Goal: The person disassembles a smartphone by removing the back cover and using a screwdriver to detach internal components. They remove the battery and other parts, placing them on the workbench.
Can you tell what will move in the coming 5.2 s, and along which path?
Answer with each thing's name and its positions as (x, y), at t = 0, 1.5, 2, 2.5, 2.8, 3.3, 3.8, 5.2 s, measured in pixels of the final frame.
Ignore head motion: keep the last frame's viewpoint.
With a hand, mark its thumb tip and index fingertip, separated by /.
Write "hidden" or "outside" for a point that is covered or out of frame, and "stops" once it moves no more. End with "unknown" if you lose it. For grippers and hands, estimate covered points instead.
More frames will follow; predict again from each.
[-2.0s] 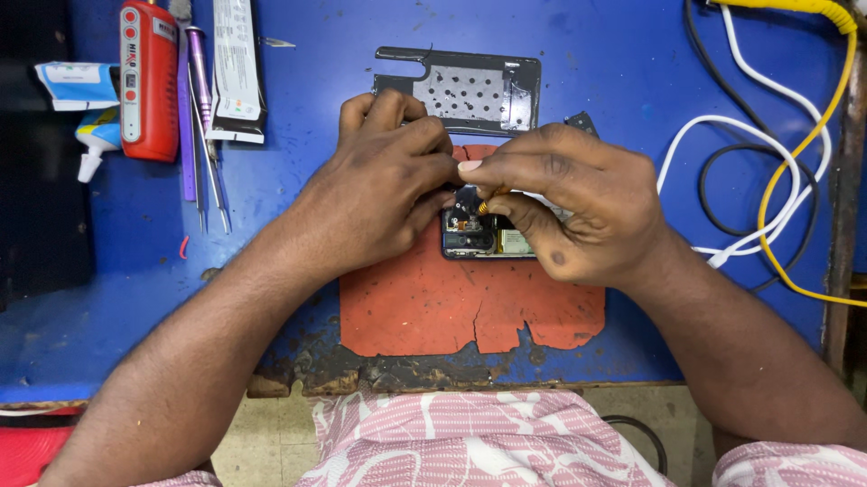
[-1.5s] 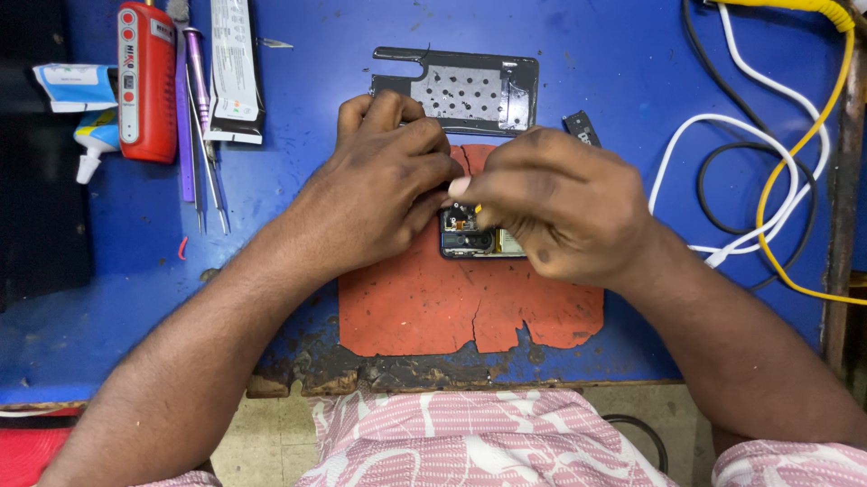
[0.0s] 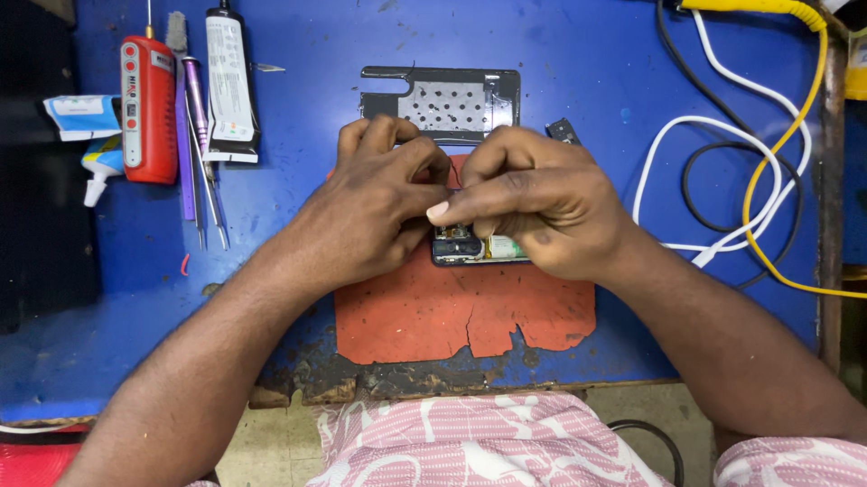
gold precision screwdriver: hidden hidden (544, 140) (536, 154) (456, 233) (450, 232) hidden hidden
left hand: (427, 226)/(440, 213) (450, 230)/(460, 192) (435, 119)/(436, 108) (415, 124)/(421, 111) (437, 217)/(447, 199) (435, 219)/(439, 203) (430, 220)/(445, 200) (434, 227)/(433, 206)
right hand: (480, 218)/(440, 208) (493, 194)/(457, 169) (529, 138)/(540, 94) (521, 154)/(532, 110) (456, 230)/(438, 203) (457, 228)/(434, 203) (480, 245)/(410, 251) (456, 251)/(407, 241)

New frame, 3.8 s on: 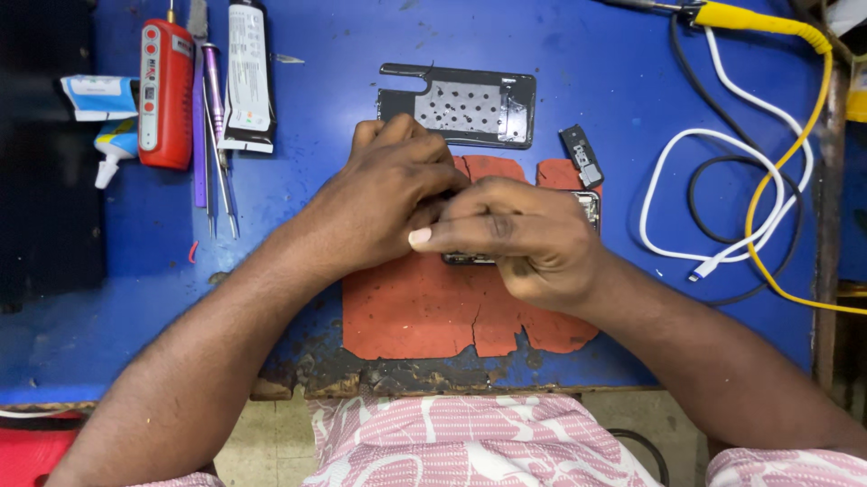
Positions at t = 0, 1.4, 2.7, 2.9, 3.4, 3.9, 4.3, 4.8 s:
gold precision screwdriver: hidden hidden (585, 121) (590, 106) (563, 140) (461, 249) (456, 248) hidden
left hand: (441, 212)/(457, 194) (445, 219)/(446, 199) (442, 133)/(442, 121) (471, 113)/(468, 100) (447, 114)/(458, 101) (448, 214)/(455, 194) stops
right hand: (492, 238)/(426, 239) (468, 243)/(424, 230) (576, 118)/(605, 71) (590, 109)/(624, 58) (560, 136)/(578, 89) (464, 243)/(448, 217) (461, 243)/(445, 221) (483, 287)/(418, 291)

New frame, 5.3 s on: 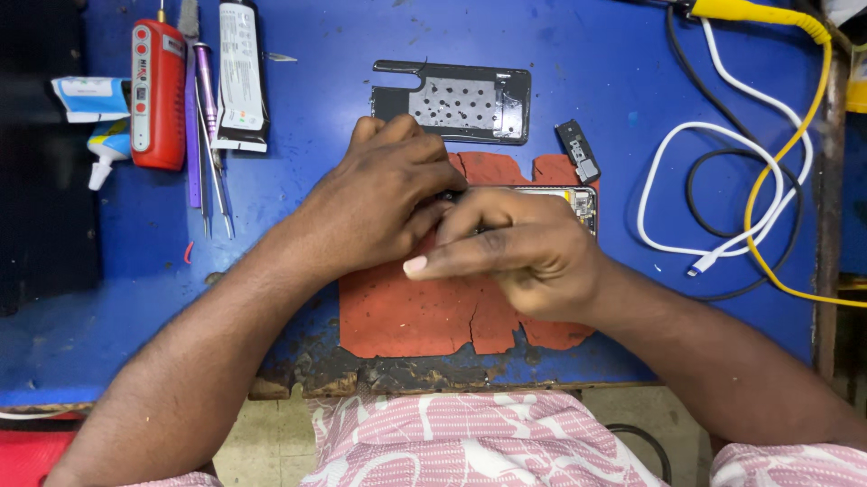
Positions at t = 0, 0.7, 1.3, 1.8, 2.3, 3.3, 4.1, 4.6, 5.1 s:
gold precision screwdriver: hidden hidden hidden (537, 151) (617, 102) (567, 131) (561, 142) (564, 138) (586, 115)
left hand: (445, 218)/(452, 193) (450, 220)/(451, 193) (449, 216)/(452, 193) (480, 182)/(470, 171) (465, 103)/(472, 97) (489, 293)/(530, 217) (479, 282)/(470, 240) (465, 273)/(460, 254) (426, 147)/(407, 135)
right hand: (467, 259)/(415, 270) (484, 255)/(436, 264) (481, 250)/(431, 241) (541, 144)/(552, 114) (627, 124)/(656, 75) (572, 132)/(578, 93) (561, 141)/(563, 99) (563, 131)/(570, 90) (601, 116)/(609, 78)

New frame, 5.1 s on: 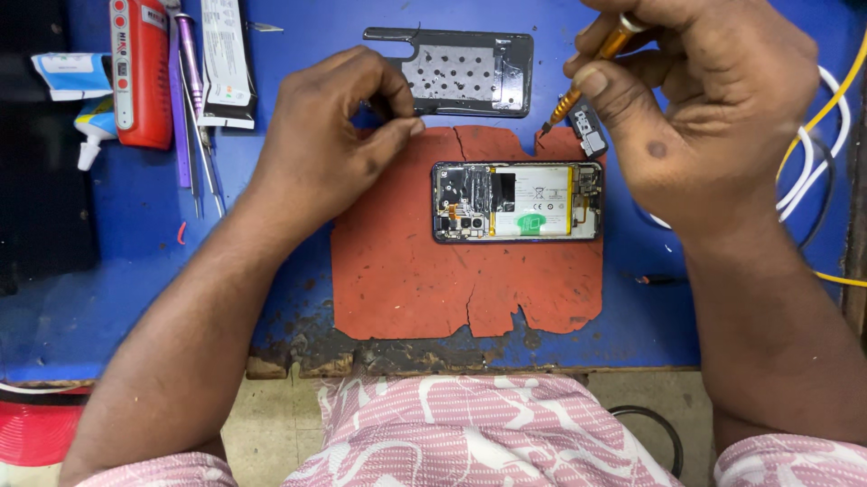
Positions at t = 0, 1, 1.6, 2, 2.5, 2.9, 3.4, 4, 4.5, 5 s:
gold precision screwdriver: (587, 77) (591, 78) (541, 120) (531, 123) (599, 75) (604, 60) (589, 64) hidden hidden hidden
opened smartphone body: (518, 202) (518, 202) (518, 202) (518, 202) (518, 202) (518, 202) (518, 202) (491, 205) (482, 222) (483, 222)
white battery with yellow edges: (532, 202) (532, 202) (532, 202) (532, 202) (532, 202) (532, 202) (532, 202) (532, 202) (505, 227) (503, 232)
black motherboard shield plate: (474, 188) (474, 188) (467, 204) (479, 206) (464, 80) (491, 46) (489, 67) stops
left hand: (417, 121)/(395, 108) (463, 91)/(465, 78) (458, 223)/(473, 175) (461, 223)/(481, 175) (434, 94)/(439, 71) (456, 68)/(472, 15) (449, 261)/(441, 161) (428, 251)/(425, 178) (427, 255)/(441, 171) (435, 263)/(451, 165)
right hand: (604, 78)/(610, 32) (603, 71)/(610, 36) (549, 96)/(550, 53) (531, 103)/(535, 66) (644, 23)/(655, 21) (662, 21)/(656, 18) (627, 60)/(636, 33) (555, 175)/(512, 156) (518, 197)/(482, 193) (492, 195)/(476, 190)

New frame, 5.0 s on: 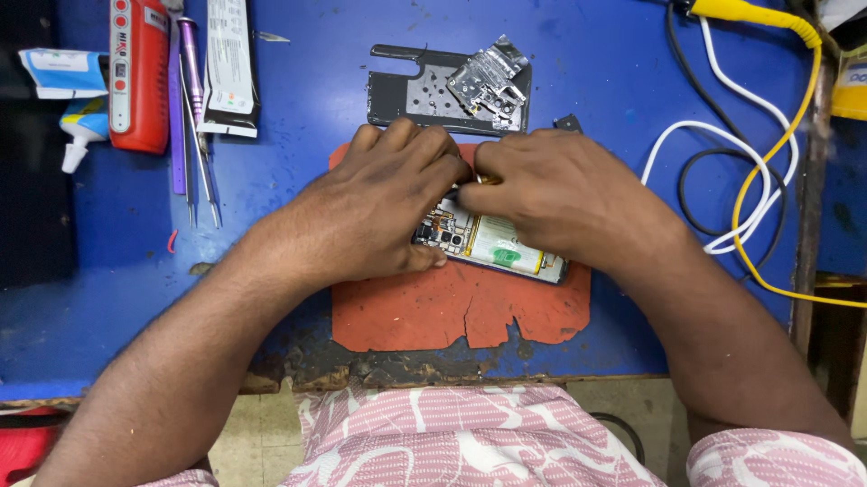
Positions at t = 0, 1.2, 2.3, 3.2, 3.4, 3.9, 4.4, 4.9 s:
gold precision screwdriver: hidden hidden hidden (713, 69) (703, 78) (639, 69) (635, 82) (652, 81)
opened smartphone body: (490, 233) (485, 224) (498, 229) (476, 219) stops
white battery with yellow edges: (508, 242) (492, 222) (623, 28) (614, 47) stops
left hand: (435, 272)/(455, 173) (460, 268)/(490, 178) (465, 275)/(491, 167) (443, 273)/(452, 173) (439, 271)/(453, 173) (459, 274)/(474, 173) (461, 273)/(475, 175) (419, 282)/(441, 167)
right hand: (497, 205)/(482, 200) (500, 273)/(509, 251) (623, 63)/(637, 43) (789, 49)/(735, 58) (774, 50)/(710, 61) (702, 55)/(668, 60) (670, 58)/(657, 49) (648, 68)/(674, 38)

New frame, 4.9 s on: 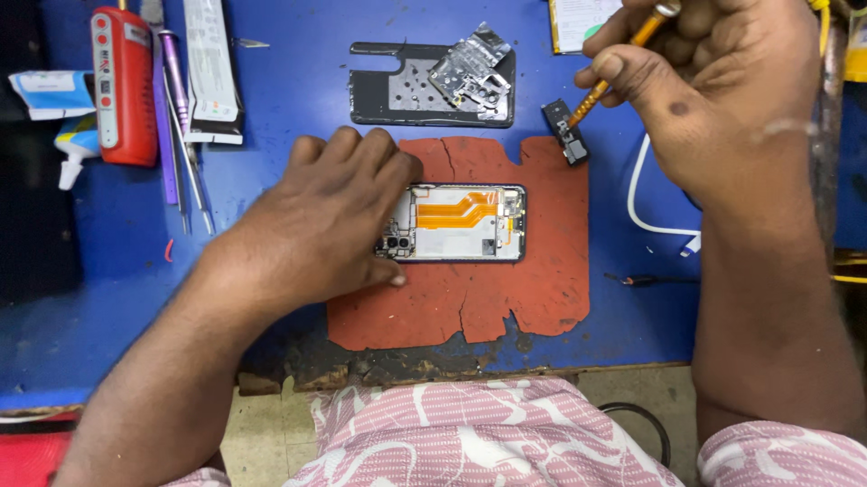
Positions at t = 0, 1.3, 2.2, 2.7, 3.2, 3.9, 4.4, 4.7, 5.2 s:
gold precision screwdriver: (618, 68) (547, 118) (525, 154) hidden hidden hidden hidden hidden hidden
opened smartphone body: (443, 222) (494, 221) (495, 214) (494, 204) stops
left hand: (396, 287)/(410, 169) (416, 273)/(425, 173) (415, 266)/(422, 163) (419, 263)/(414, 152) (420, 265)/(412, 152) (419, 264)/(413, 156) (421, 233)/(428, 189) (432, 231)/(420, 222) (432, 201)/(425, 179)
right hand: (613, 54)/(637, 20) (528, 105)/(557, 62) (507, 143)/(515, 108) (496, 252)/(464, 231) (495, 260)/(463, 238) (490, 234)/(479, 224) (509, 149)/(504, 140) (503, 143)/(498, 136) (499, 156)/(494, 146)

